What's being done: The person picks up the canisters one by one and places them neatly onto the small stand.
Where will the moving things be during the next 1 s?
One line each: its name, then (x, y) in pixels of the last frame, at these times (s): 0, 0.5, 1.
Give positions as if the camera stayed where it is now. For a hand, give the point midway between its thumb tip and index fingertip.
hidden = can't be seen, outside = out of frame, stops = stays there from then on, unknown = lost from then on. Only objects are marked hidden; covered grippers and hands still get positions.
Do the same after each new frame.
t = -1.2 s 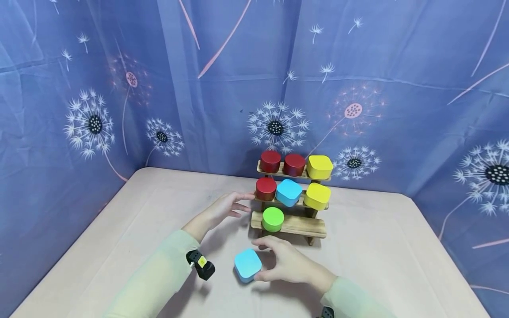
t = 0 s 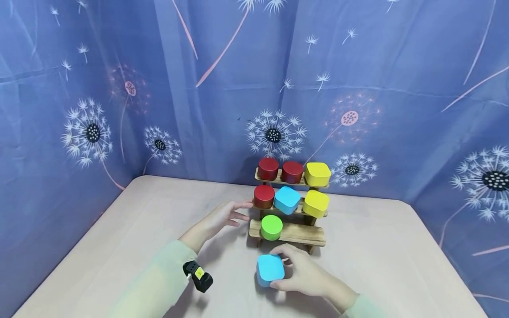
light blue square canister: (270, 270) (291, 258) (303, 240)
right hand: (272, 268) (293, 256) (306, 240)

